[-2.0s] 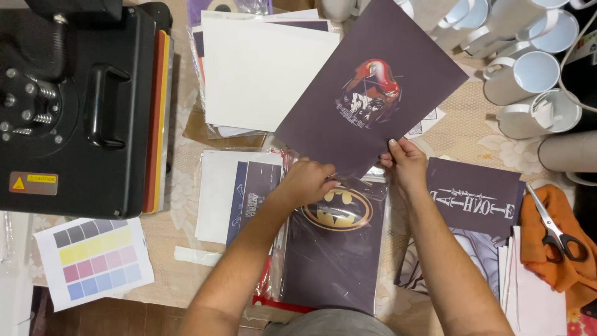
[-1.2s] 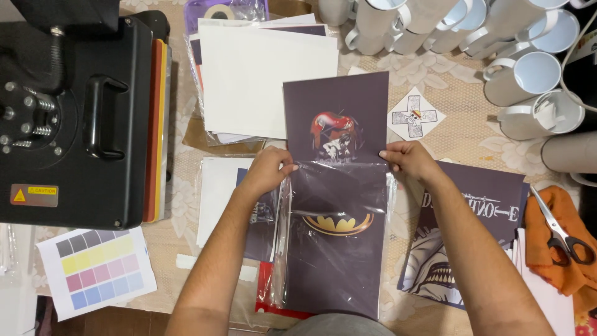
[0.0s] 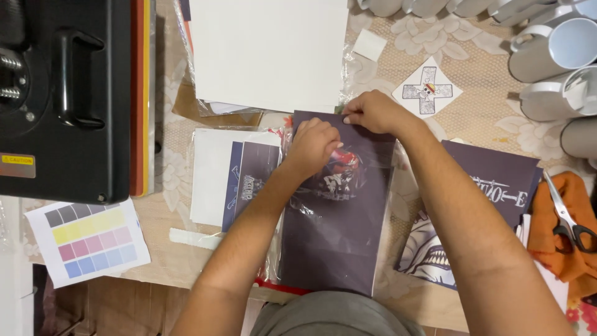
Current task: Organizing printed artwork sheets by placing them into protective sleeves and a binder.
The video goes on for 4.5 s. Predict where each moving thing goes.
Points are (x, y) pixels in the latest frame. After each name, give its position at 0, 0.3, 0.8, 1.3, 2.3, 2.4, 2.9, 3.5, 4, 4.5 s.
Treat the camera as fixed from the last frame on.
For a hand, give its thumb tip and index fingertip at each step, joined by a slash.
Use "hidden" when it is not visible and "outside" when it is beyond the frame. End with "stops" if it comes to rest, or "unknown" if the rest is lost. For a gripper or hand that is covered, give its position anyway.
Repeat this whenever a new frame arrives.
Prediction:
dark print with red apple artwork: (338, 194) (336, 220) (326, 236) stops
Death Note grinning face print: (476, 215) (476, 215) (476, 215) (465, 224) (360, 218) (363, 251) (372, 257) (408, 321) outside (360, 281)
blue Welcome to Derry print: hidden hidden hidden hidden hidden hidden hidden (422, 228) (430, 205) (464, 219)
left hand: (341, 145)/(334, 144) (342, 148)/(338, 145) (365, 161)/(364, 156) (419, 226)/(412, 222) (334, 272)/(338, 251) (341, 268)/(347, 243) (401, 205)/(404, 198) (371, 308)/(376, 293) outside (264, 243)/(261, 237)
right hand: (346, 121)/(343, 118) (342, 158)/(339, 152) (416, 166)/(423, 153) (453, 244)/(494, 237) (407, 246)/(405, 234) (413, 251)/(410, 254) (432, 238)/(413, 232) (477, 225)/(456, 213) (499, 197)/(501, 206) (422, 252)/(434, 218)

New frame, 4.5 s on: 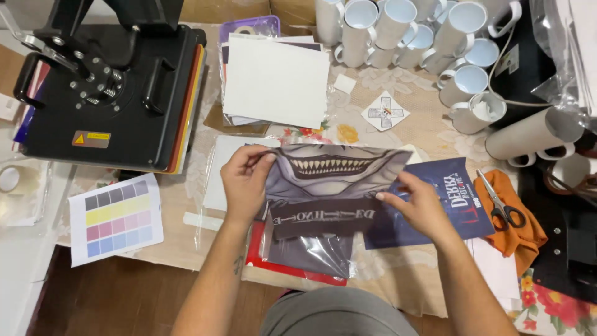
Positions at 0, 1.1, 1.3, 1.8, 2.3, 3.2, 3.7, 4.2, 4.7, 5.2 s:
Death Note grinning face print: (331, 189) (405, 81) (386, 78) (351, 98) (362, 107) (332, 141) (328, 149) (328, 156) (324, 162) (321, 184)
left hand: (269, 153)/(268, 148) (331, 153)/(333, 152) (328, 149)/(331, 149) (334, 161)/(335, 161) (299, 162)/(299, 157) (292, 141)/(290, 142) (294, 141)/(290, 141) (297, 142)/(294, 144) (339, 154)/(334, 150) (339, 149)/(338, 150)
right hand: (382, 197)/(390, 175) (415, 127)/(415, 130) (401, 122)/(400, 125) (375, 130)/(378, 132) (387, 128)/(388, 130) (362, 156)/(364, 157) (361, 163)/(365, 164) (365, 161)/(370, 161) (339, 119)/(340, 105) (332, 127)/(334, 129)

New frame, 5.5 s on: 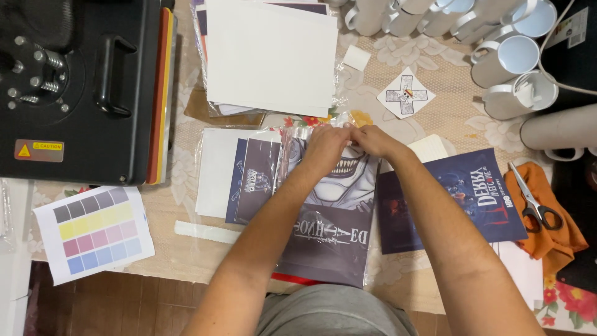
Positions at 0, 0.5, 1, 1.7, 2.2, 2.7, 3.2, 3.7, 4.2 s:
blue Welcome to Derry print: (448, 202) (448, 202) (449, 203) (509, 169) (400, 54) (455, 44) (484, 167) (449, 182) (425, 172)
left hand: (352, 142)/(350, 141) (347, 141)/(346, 140) (359, 161)/(347, 152) (370, 144)/(351, 145) (357, 161)/(350, 161) (365, 158)/(361, 156) (368, 157)/(363, 157) (379, 147)/(375, 135) (354, 129)/(336, 137)
right hand: (345, 129)/(350, 144) (349, 137)/(348, 152) (439, 241)/(462, 251) (510, 222)/(505, 246) (413, 96)/(413, 97) (473, 89)/(474, 93) (470, 187)/(467, 181) (441, 199)/(436, 195) (446, 192)/(443, 190)

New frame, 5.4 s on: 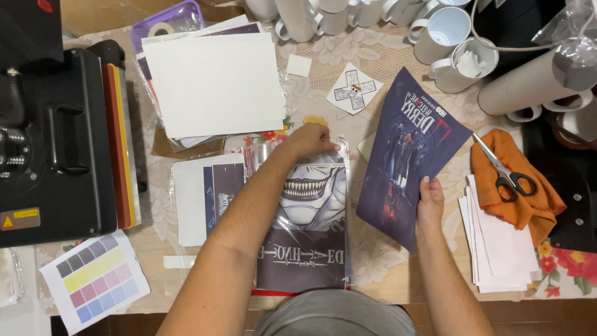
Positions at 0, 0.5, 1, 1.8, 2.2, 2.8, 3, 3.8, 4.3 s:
blue Welcome to Derry print: (409, 159) (378, 80) (346, 56) (321, 90) (295, 127) (297, 154) (299, 156) (295, 223) (295, 228)
left hand: (337, 149)/(325, 146) (305, 162)/(306, 162) (303, 162)/(305, 157) (280, 167)/(271, 162) (265, 155)/(263, 153) (304, 156)/(296, 147) (311, 154)/(307, 150) (305, 149)/(302, 151) (317, 195)/(308, 167)
right hand: (426, 174)/(423, 175) (386, 129)/(388, 128) (370, 99)/(373, 101) (353, 110)/(356, 107) (330, 123)/(333, 123) (314, 104)/(314, 83) (297, 110)/(297, 90) (297, 148)/(299, 162) (344, 155)/(343, 142)

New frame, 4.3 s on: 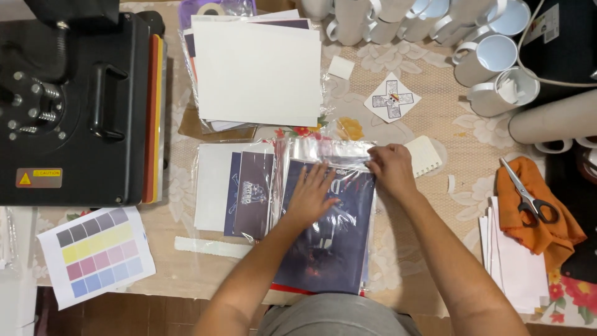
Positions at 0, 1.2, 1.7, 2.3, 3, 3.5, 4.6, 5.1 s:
blue Welcome to Derry print: (326, 227) (326, 227) (248, 231) hidden hidden hidden hidden hidden
red binder with clear plastic sleeves: (277, 215) (274, 237) (287, 235) (273, 218) (277, 218) stops
left hand: (342, 199)/(335, 171) (364, 269)/(338, 230) (225, 246)/(214, 226) (281, 255)/(284, 227) (291, 251)/(289, 221) (299, 253)/(293, 219) (294, 236)/(297, 233) (305, 284)/(301, 242)
right hand: (370, 164)/(370, 151) (354, 225)/(354, 229) (322, 260)/(324, 227) (293, 239)/(306, 211) (313, 227)/(324, 210) (298, 183)/(321, 163) (339, 210)/(356, 200) (358, 219)/(362, 209)

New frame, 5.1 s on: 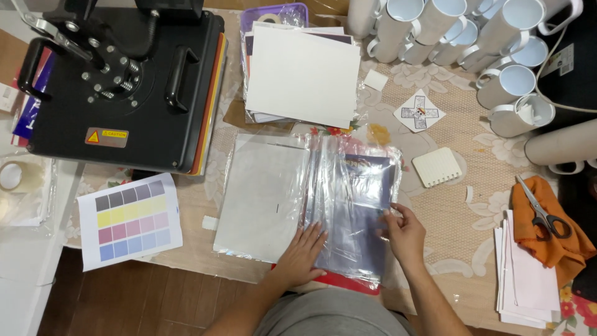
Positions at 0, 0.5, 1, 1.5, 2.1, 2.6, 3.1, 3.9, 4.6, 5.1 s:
blank white paper sheets: (302, 77) (302, 77) (305, 75) (331, 138) (393, 169) (374, 207) (365, 207) (450, 194) (455, 77) (409, 79)
left hand: (328, 273)/(328, 232) (294, 131)/(294, 134) (302, 103)/(302, 114) (352, 177)/(344, 175) (326, 186)/(322, 175) (333, 220)/(333, 212) (336, 177)/(351, 158) (350, 150)/(349, 152) (348, 155)/(348, 156) (355, 163)/(353, 162)
right hand: (387, 212)/(390, 205) (382, 247)/(392, 237) (381, 243)/(390, 237) (354, 188)/(363, 154) (409, 208)/(414, 204) (386, 230)/(390, 222) (413, 211)/(408, 210) (470, 221)/(476, 232) (437, 125)/(442, 127) (407, 124)/(413, 125)

